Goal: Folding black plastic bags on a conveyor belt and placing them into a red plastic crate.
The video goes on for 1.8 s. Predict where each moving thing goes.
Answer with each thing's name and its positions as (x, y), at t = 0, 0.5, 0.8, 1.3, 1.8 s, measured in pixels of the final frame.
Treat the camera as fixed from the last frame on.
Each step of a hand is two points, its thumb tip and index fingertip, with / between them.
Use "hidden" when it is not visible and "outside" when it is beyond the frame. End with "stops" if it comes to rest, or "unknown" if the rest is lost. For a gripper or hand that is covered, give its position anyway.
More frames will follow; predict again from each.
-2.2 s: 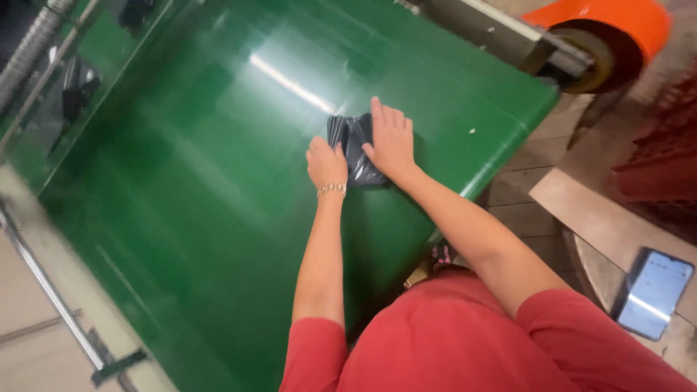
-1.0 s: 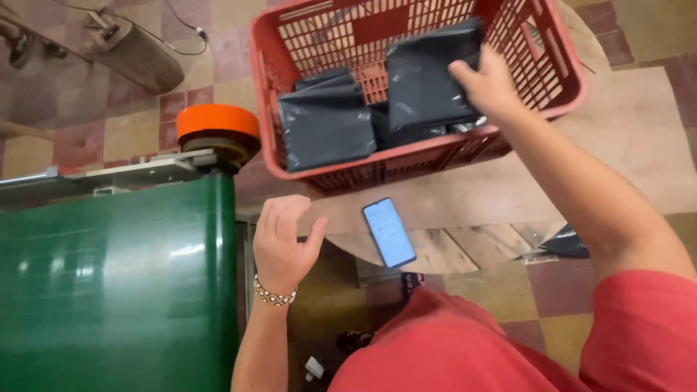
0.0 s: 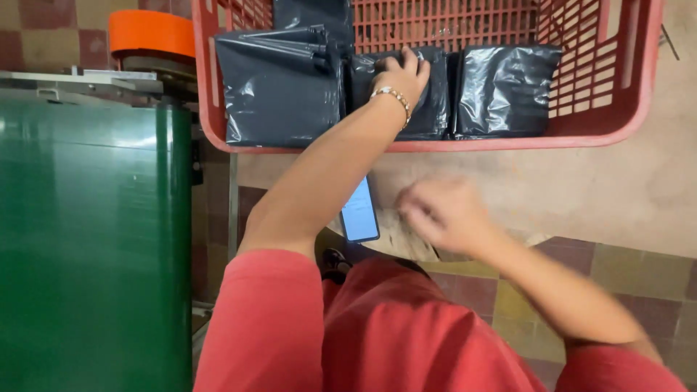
left hand: (400, 97)/(424, 60) (408, 124)/(413, 81) (316, 221)/(304, 203) (340, 222)/(342, 215) (339, 236)/(339, 225)
right hand: (409, 193)/(405, 196) (370, 209)/(359, 196) (371, 204)/(361, 194) (383, 206)/(383, 197) (347, 212)/(352, 215)

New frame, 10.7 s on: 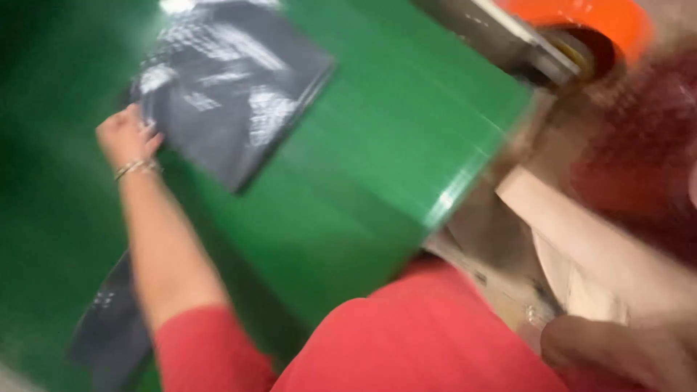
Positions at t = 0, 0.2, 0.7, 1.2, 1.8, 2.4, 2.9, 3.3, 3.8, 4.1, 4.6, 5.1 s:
smartphone: hidden (674, 357) (600, 270) (588, 256) stops
glossy black plastic bag: (231, 93) (210, 82) (219, 75) (241, 94) (244, 101) (256, 119) (258, 104) (288, 129) (313, 138) (311, 163) (300, 173) (300, 173)
black plastic bag: (111, 327) (111, 327) (111, 327) (111, 327) (111, 327) (111, 327) (111, 327) (111, 327) (111, 327) (111, 327) (137, 329) (195, 295)
left hand: (136, 106)/(140, 115) (151, 109)/(158, 110) (170, 120)/(159, 129) (156, 134)/(153, 134) (225, 116)/(224, 107) (173, 161)/(200, 146) (257, 174)/(246, 176) (249, 125)/(264, 144) (276, 152)/(269, 163) (201, 301)/(194, 300) (178, 359)/(178, 361) (159, 315)/(177, 309)

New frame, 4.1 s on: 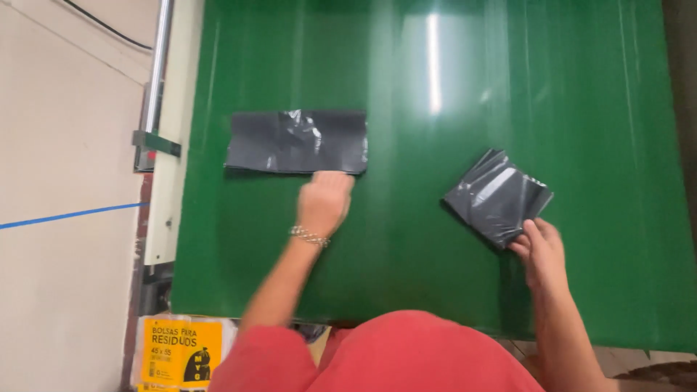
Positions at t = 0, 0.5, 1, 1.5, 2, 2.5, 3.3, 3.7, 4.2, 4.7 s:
glossy black plastic bag: (498, 199) (496, 197) (496, 197) (496, 197) (502, 201) (503, 210) outside outside outside outside
black plastic bag: (296, 142) (304, 157) (335, 181) (391, 192) (503, 199) (504, 207) outside outside outside outside
left hand: (348, 190)/(349, 184) (277, 201)/(274, 202) (305, 165)/(305, 174) (365, 192)/(358, 183) (484, 177)/(470, 172) (495, 184)/(483, 172) outside outside outside outside
right hand: (524, 219)/(532, 219) (300, 223)/(284, 192) (354, 197)/(349, 198) (409, 201)/(432, 194) (528, 203)/(569, 193) (522, 208)/(574, 197) outside outside outside outside

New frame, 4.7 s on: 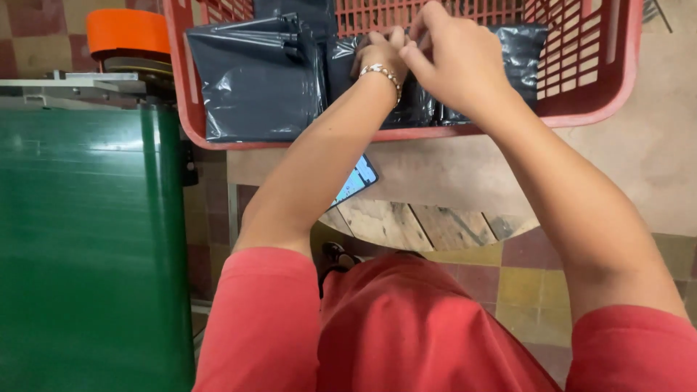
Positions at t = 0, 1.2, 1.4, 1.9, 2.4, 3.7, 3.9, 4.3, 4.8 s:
smartphone: (353, 181) (348, 185) (342, 206) (281, 239) (215, 287) (253, 278) (269, 271) (285, 265) (291, 267)
glossy black plastic bag: (381, 87) (368, 98) stops
black plastic bag: (381, 87) (368, 98) stops
left hand: (392, 66)/(394, 38) (351, 224)/(318, 193) (357, 231)/(331, 213) (282, 287)/(267, 257) (196, 326)/(191, 298) (227, 320)/(219, 291) (243, 313)/(236, 286) (267, 298)/(258, 272) (286, 311)/(264, 275)
right hand: (407, 54)/(417, 46) (353, 206)/(355, 206) (326, 209)/(340, 202) (289, 236)/(277, 222) (213, 283)/(201, 268) (269, 295)/(253, 277) (278, 271)/(269, 269) (282, 287)/(283, 254) (299, 304)/(286, 268)

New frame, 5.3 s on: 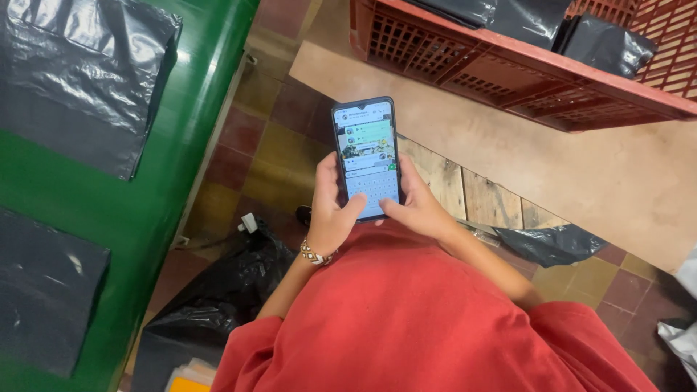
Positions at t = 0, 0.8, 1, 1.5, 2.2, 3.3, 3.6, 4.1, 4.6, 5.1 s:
smartphone: (368, 159) (348, 167) (345, 168) (342, 165) (330, 160) (322, 163) (324, 164) (340, 156) (399, 150) (454, 142)
left hand: (360, 196)/(346, 153) (339, 211)/(331, 157) (338, 214)/(329, 157) (336, 210)/(324, 154) (341, 193)/(320, 153) (337, 201)/(309, 151) (329, 203)/(311, 156) (345, 193)/(324, 149) (380, 195)/(369, 146) (373, 193)/(359, 157)
right hand: (379, 204)/(373, 156) (365, 218)/(359, 156) (365, 220)/(357, 157) (368, 215)/(353, 157) (359, 196)/(350, 154) (351, 214)/(346, 151) (359, 201)/(347, 152) (358, 214)/(356, 151) (412, 158)/(400, 146) (481, 136)/(471, 133)

